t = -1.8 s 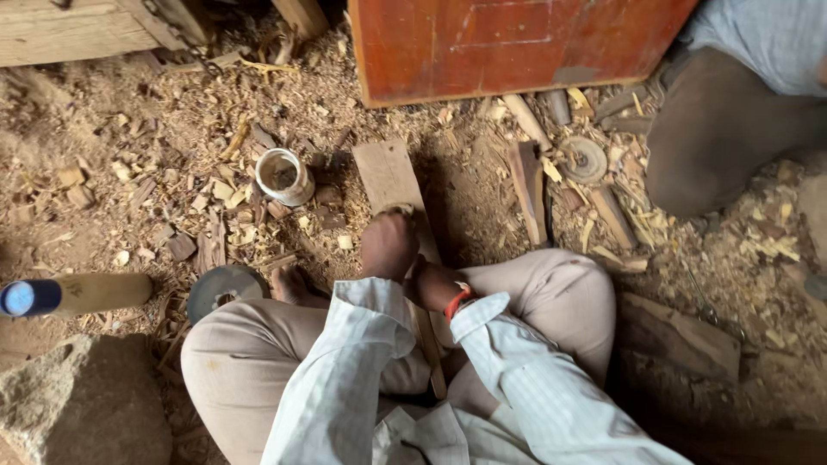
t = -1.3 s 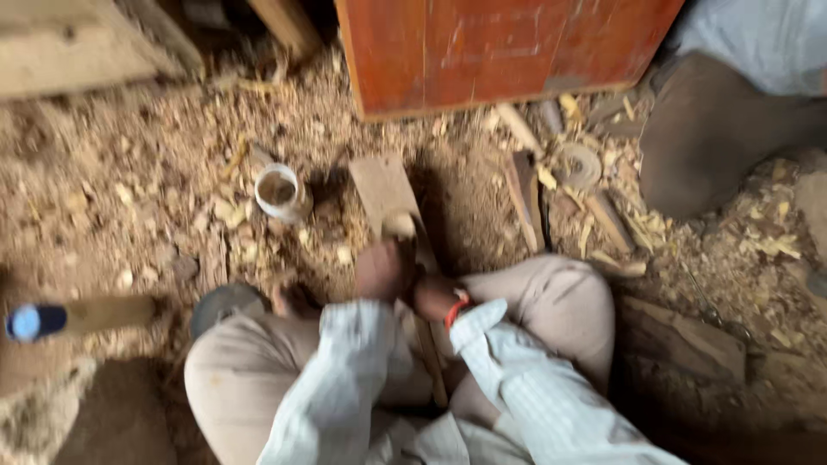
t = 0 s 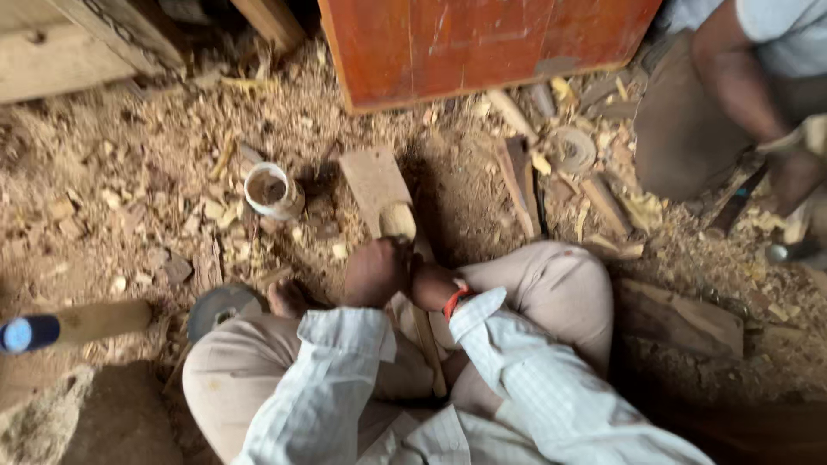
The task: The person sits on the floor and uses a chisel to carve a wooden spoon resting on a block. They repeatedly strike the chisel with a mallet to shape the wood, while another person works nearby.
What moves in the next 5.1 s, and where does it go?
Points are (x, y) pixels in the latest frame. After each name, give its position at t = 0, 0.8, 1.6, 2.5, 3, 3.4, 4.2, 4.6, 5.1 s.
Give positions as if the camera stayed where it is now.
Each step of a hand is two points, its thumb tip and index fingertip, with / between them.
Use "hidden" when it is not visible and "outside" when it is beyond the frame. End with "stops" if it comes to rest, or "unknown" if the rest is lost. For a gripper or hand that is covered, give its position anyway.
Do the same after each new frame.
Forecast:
wooden spoon: (412, 282) (413, 279) (415, 286) (412, 272) (406, 272) (407, 268) (406, 268) (405, 270) (415, 261)
small flat grey scraper: (402, 240) (404, 236) hidden (369, 205) (417, 257) (428, 220) (417, 216) (409, 227) (402, 227)
left hand: (415, 248)/(405, 248) (417, 246)/(402, 247) (423, 250)/(405, 250) (371, 218)/(367, 213) (419, 268)/(413, 262) (407, 267)/(377, 258) (414, 263)/(395, 257) (410, 247)/(396, 225) (416, 264)/(414, 259)
right hand: (402, 275)/(405, 262) (404, 275)/(407, 265) (408, 275)/(411, 268) (398, 278)/(413, 260) (419, 271)/(407, 259) (424, 232)/(418, 228) (425, 227)/(419, 221) (415, 233)/(407, 228) (414, 229)/(403, 226)

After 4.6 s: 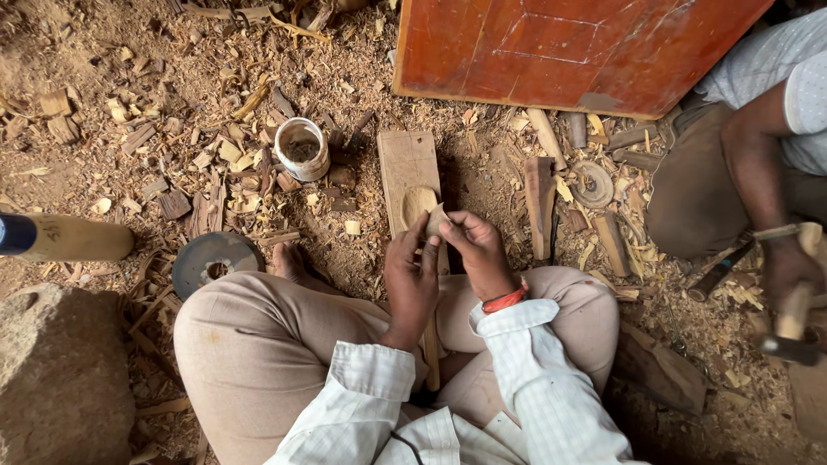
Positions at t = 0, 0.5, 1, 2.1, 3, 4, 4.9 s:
small flat grey scraper: (437, 220) (421, 220) (419, 196) (417, 220) (421, 213) (432, 220) (432, 209)
left hand: (434, 240)/(424, 215) (426, 259)/(421, 254) (423, 257)/(424, 267) (437, 265)/(427, 268) stops
right hand: (443, 227)/(434, 220) (433, 224)/(422, 218) (435, 221)/(420, 208) (422, 222)/(413, 213) (440, 219)/(429, 211) (436, 236)/(425, 218) (447, 220)/(434, 211)

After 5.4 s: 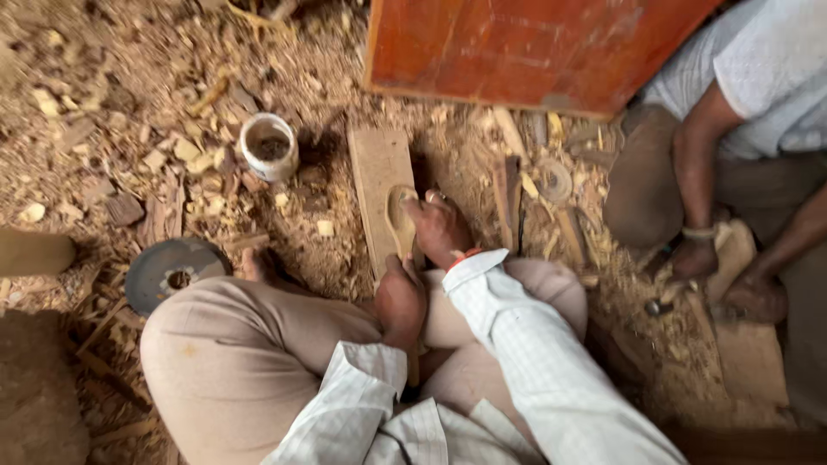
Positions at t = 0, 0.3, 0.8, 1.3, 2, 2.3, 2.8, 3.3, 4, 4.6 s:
small flat grey scraper: (408, 199) (409, 202) (410, 200) (408, 217) (395, 204) (403, 214) (389, 203) (390, 194) (400, 213) (408, 216)
right hand: (423, 225)/(410, 210) (425, 222)/(407, 208) (428, 223)/(413, 210) (419, 220)/(406, 205) (413, 216)/(401, 206) (407, 224)/(394, 217) (402, 212)/(390, 203) (407, 221)/(393, 208) (403, 247)/(401, 223) (413, 227)/(409, 206)

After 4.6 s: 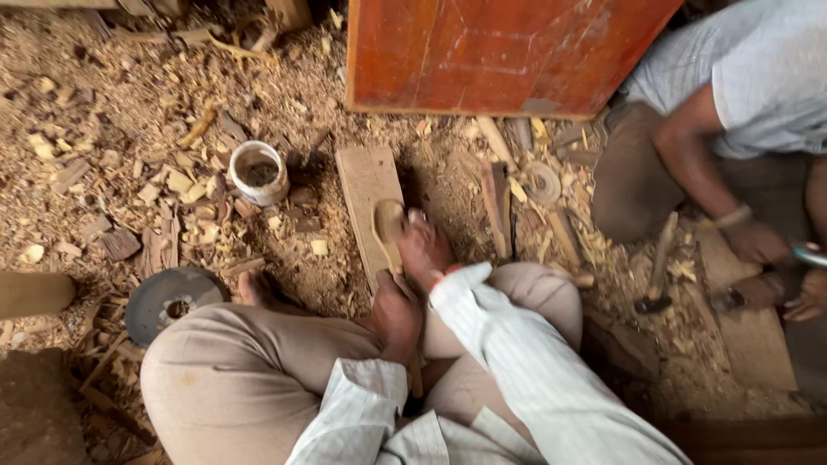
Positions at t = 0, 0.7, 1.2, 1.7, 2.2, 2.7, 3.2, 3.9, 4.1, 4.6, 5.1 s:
wooden spoon: (395, 266) (394, 267) (397, 261) (400, 265) (401, 274) (385, 200) (357, 163) (362, 173) stops
small flat grey scraper: (402, 227) (391, 218) (399, 216) (401, 236) (429, 228) (470, 201) (403, 225) (384, 230) (381, 212) (378, 226) (378, 229)
left hand: (402, 271)/(399, 282) (399, 273)/(397, 285) (401, 271)/(397, 280) (401, 268)/(399, 279) (412, 272)/(395, 272) (397, 194)/(399, 191) (345, 165)/(368, 134) (370, 153)/(365, 129) (370, 158)/(370, 138) (369, 158)/(375, 135) (371, 160)/(376, 136)
right hand: (408, 238)/(403, 218) (407, 240)/(400, 228) (418, 234)/(405, 230) (411, 241)/(397, 243) (427, 228)/(420, 219) (480, 188)/(471, 186) (404, 228)/(405, 221) (389, 233)/(384, 228) (389, 230)/(382, 221) (394, 237)/(378, 224) (384, 232)/(374, 225)

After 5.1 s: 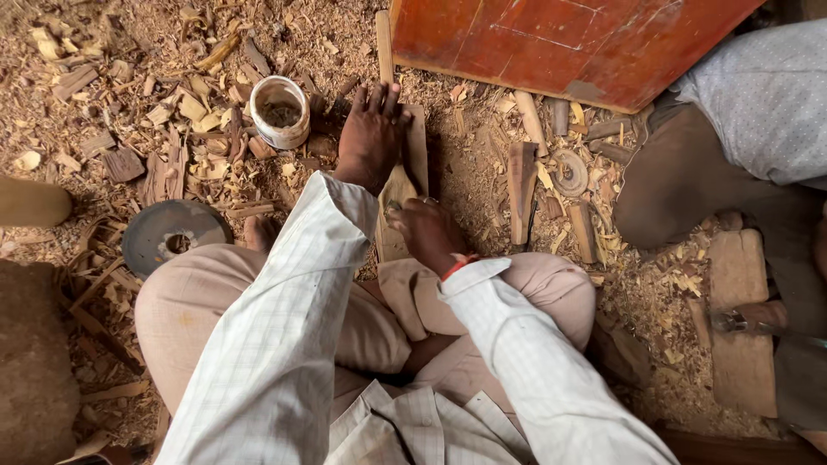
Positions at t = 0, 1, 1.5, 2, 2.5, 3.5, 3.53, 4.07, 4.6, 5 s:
wooden spoon: (392, 142) (390, 142) (395, 140) (389, 138) (394, 141) (390, 135) (392, 137) (390, 141) (407, 188) (400, 249)
small flat grey scraper: (394, 208) (400, 196) (406, 188) (408, 200) (410, 217) (404, 181) (405, 184) (481, 179) (501, 179) (440, 203)
left hand: (400, 133)/(410, 106) (397, 145)/(411, 115) (396, 123)/(412, 104) (391, 121)/(412, 103) (392, 127)/(413, 111) (402, 121)/(408, 102) (401, 119)/(409, 102) (392, 134)/(414, 119) (390, 174)/(386, 170) (402, 261)/(406, 273)
right hand: (399, 213)/(391, 203) (409, 211)/(401, 194) (416, 213)/(413, 201) (423, 202)/(411, 206) (418, 217)/(406, 216) (406, 205)/(406, 196) (406, 203)/(407, 193) (485, 180)/(480, 170) (510, 186)/(515, 175) (436, 210)/(438, 198)

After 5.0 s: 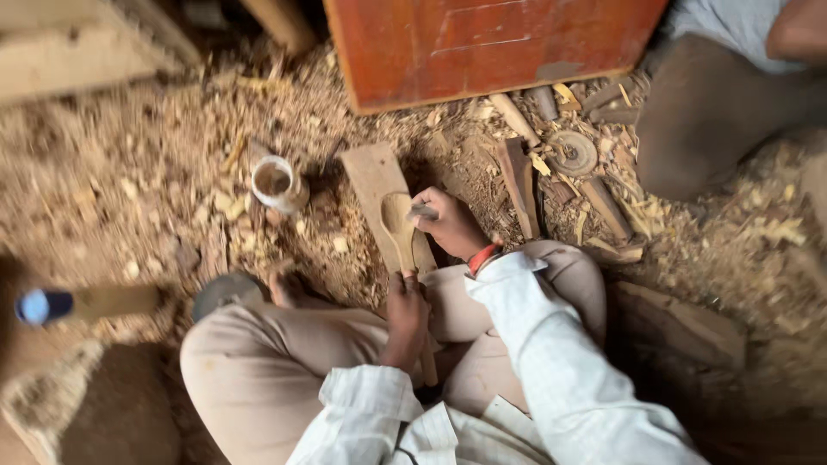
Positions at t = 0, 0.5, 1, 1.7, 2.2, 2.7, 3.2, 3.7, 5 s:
small flat grey scraper: (423, 212) (404, 222) (409, 204) (404, 220) (400, 206) (403, 201) (401, 202) (413, 219) (383, 213)
right hand: (419, 219)/(420, 208) (405, 223)/(399, 218) (406, 213)/(403, 204) (402, 216)/(397, 209) (408, 213)/(400, 210) (406, 216)/(402, 210) (416, 215)/(406, 213) (415, 213)/(403, 211) (394, 220)/(385, 214)

